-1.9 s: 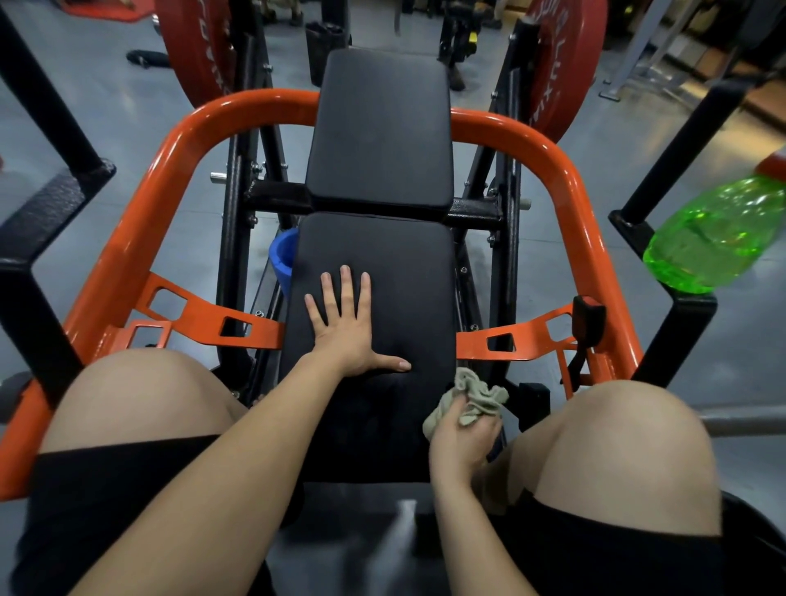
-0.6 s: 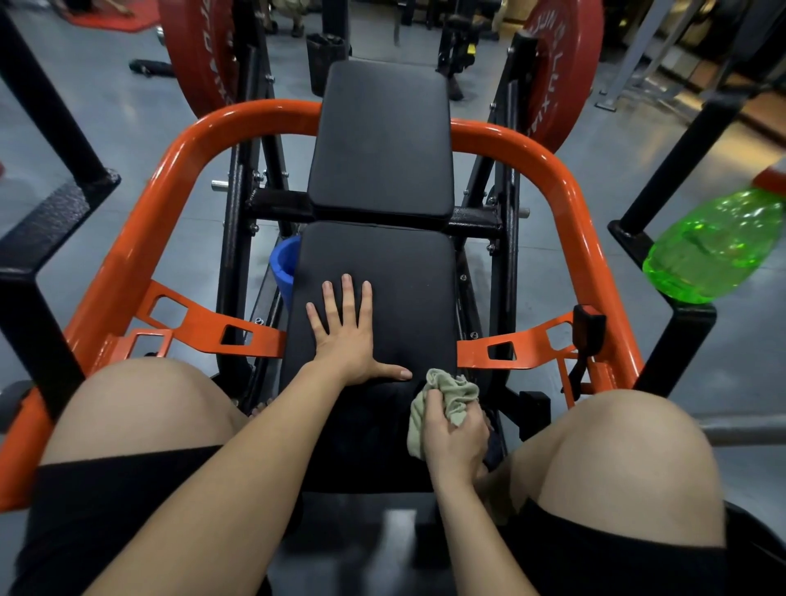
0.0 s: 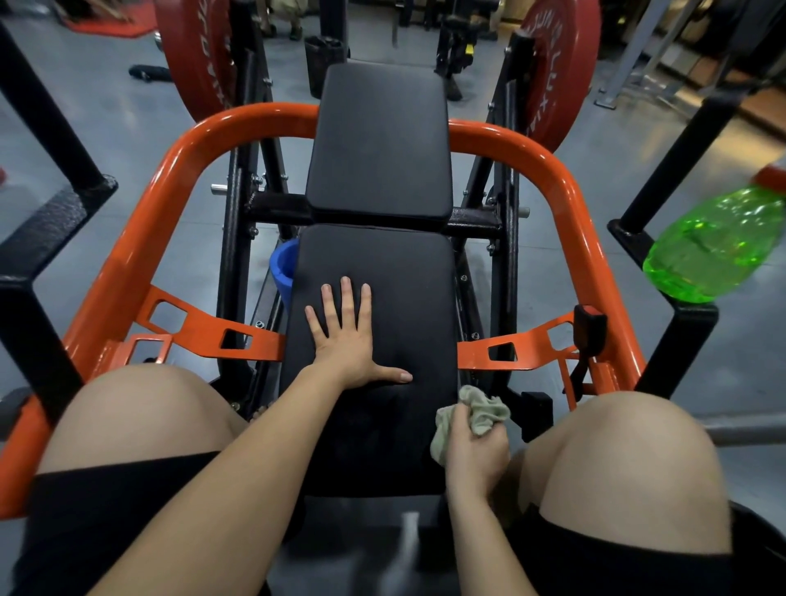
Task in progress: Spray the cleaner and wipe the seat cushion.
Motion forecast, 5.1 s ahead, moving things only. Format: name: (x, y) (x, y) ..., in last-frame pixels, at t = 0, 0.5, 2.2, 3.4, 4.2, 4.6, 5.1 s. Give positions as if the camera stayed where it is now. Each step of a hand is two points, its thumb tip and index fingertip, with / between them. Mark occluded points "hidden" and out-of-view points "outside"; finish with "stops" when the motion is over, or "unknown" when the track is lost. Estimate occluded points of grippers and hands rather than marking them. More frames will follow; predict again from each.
light green cloth: (472, 417) (476, 421) (423, 503) hidden hidden (366, 516) (422, 506)
left hand: (418, 378)/(359, 285) (417, 378)/(360, 285) (418, 377)/(359, 285) (416, 377)/(360, 284) (332, 425)/(356, 393) (335, 426)/(350, 396) (332, 400)/(324, 351)
right hand: (466, 401)/(475, 407) (474, 409)/(476, 422) (411, 483)/(416, 487) unknown

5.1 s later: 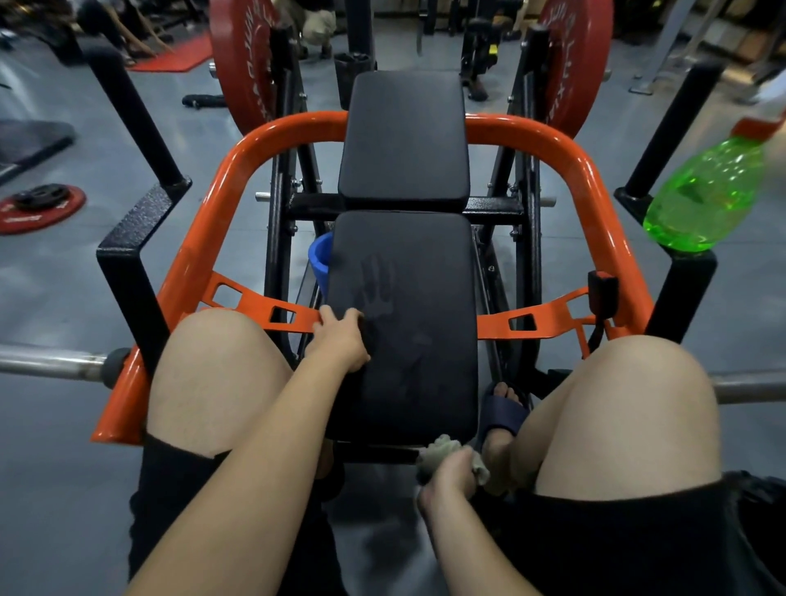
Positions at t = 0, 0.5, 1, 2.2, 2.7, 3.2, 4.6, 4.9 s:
light green cloth: (447, 457) (374, 468) (430, 458) (343, 464) (378, 459) (421, 454) (387, 413) (426, 352)
left hand: (364, 357)/(357, 318) (378, 386)/(345, 318) (364, 355)/(353, 316) (340, 350)/(358, 313) (337, 348)/(357, 311) (337, 351)/(354, 312) (357, 359)/(354, 315) (405, 287)/(418, 324)
right hand: (467, 490)/(463, 480) (397, 450)/(376, 450) (443, 451)/(435, 445) (337, 476)/(326, 456) unknown

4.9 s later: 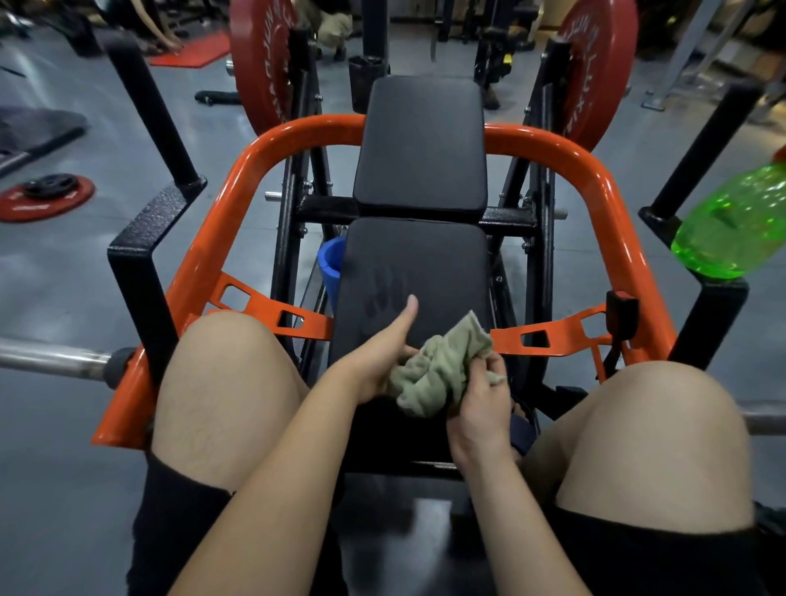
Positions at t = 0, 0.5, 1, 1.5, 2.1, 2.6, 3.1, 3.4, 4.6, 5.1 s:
light green cloth: (441, 369) (321, 295) (336, 247) (326, 352) (331, 326) (335, 318) (365, 241) (355, 260) (343, 372) (369, 268)
left hand: (422, 301)/(432, 338) (314, 299)/(304, 278) (347, 253)/(333, 244) (331, 310)/(330, 328) (342, 361)/(328, 362) (332, 277)/(341, 308) (352, 258)/(344, 253) (335, 276)/(341, 299) (342, 339)/(341, 352) (390, 267)/(361, 247)
right hand: (472, 350)/(462, 346) (414, 353)/(449, 316) (394, 378)/(454, 326) (394, 381)/(450, 332) (394, 378)/(453, 328) (393, 379)/(452, 327) (392, 377)/(454, 326) (392, 379)/(452, 327) (418, 388)/(446, 336) (419, 393)/(448, 341)

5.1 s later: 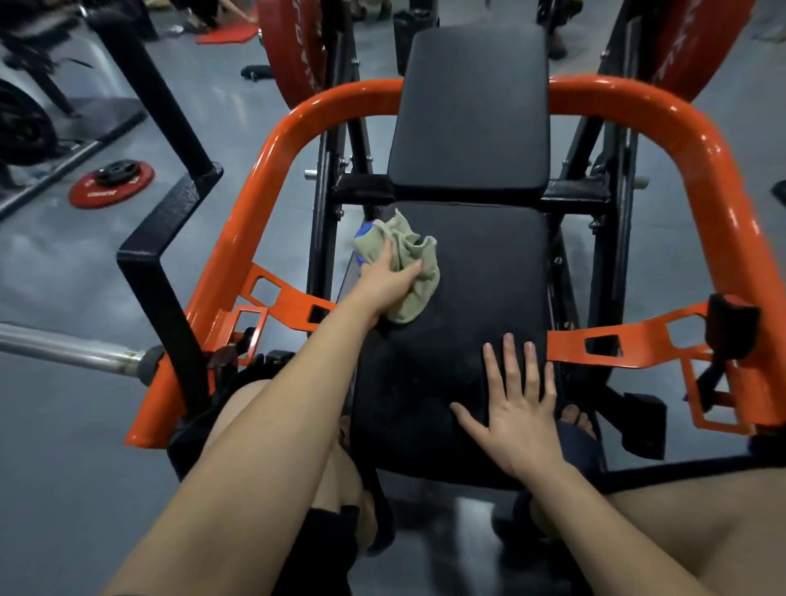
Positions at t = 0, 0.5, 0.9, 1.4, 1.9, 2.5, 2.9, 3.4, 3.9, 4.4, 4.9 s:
light green cloth: (403, 262) (386, 265) (360, 271) (361, 368) (370, 316) (376, 325) (396, 297) (514, 328) (737, 281) (682, 310) (666, 383)
green spray bottle: outside outside outside outside outside outside outside outside outside outside (764, 296)
left hand: (426, 262)/(394, 237) (378, 277)/(386, 255) (350, 282)/(359, 263) (337, 366)/(335, 397) (361, 310)/(364, 310) (378, 316)/(353, 319) (417, 334)/(414, 311) (511, 301)/(511, 288) (727, 228)/(719, 237) (674, 279)/(675, 282) (686, 270)/(768, 320)
right hand: (457, 408)/(493, 349) (462, 403)/(495, 347) (465, 399)/(495, 347) (466, 398)/(496, 347) (466, 398)/(498, 347) (466, 399)/(496, 348) (465, 401)/(494, 347) (543, 340)/(526, 335) outside outside (682, 330)/outside

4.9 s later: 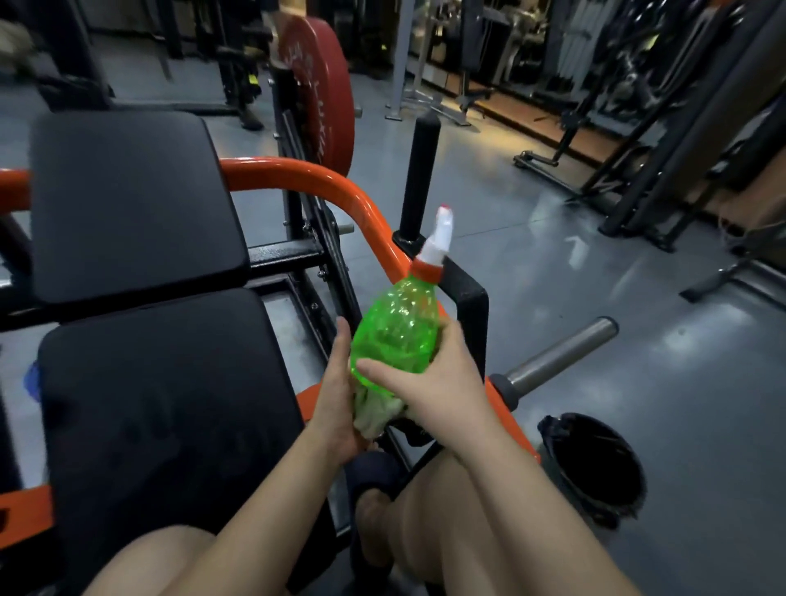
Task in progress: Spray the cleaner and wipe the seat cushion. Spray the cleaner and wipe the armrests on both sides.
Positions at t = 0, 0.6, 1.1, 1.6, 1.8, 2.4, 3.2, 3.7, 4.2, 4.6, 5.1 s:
light green cloth: (375, 412) (391, 417) (371, 371) (375, 389) (381, 401) (383, 418) (309, 352) (329, 364) (319, 394) (313, 384) (346, 328)
green spray bottle: (403, 320) (442, 358) (416, 392) (497, 398) (525, 497) (520, 547) (336, 350) (344, 349) (328, 373) (329, 364) (339, 325)
left hand: (352, 319)/(412, 335) (405, 343)/(412, 337) (379, 349)/(407, 362) (370, 340)/(389, 355) (382, 350)/(401, 370) (388, 372)/(405, 384) (327, 344)/(322, 314) (330, 329)/(327, 326) (337, 342)/(332, 349) (348, 314)/(341, 324) (343, 307)/(347, 303)
right hand: (356, 374)/(411, 318) (463, 276)/(474, 272) (434, 322)/(432, 282) (490, 343)/(473, 325) (519, 435)/(500, 419) (499, 470)/(487, 459) (294, 289)/(312, 313) (296, 281)/(305, 308) (304, 348)/(307, 332) (340, 334)/(318, 313) (352, 292)/(346, 287)

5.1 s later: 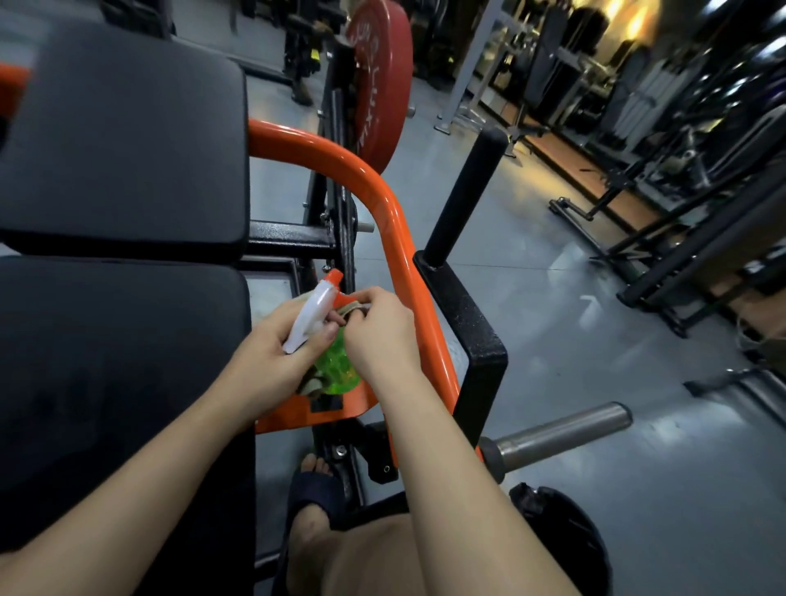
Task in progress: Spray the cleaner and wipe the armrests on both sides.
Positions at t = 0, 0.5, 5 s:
light green cloth: (332, 350) (346, 307) hidden
green spray bottle: (325, 344) (313, 360) (299, 362)
left hand: (335, 327)/(342, 322) (326, 329)/(334, 303) (318, 318)/(319, 341)
right hand: (351, 309)/(346, 300) (363, 330)/(363, 316) unknown

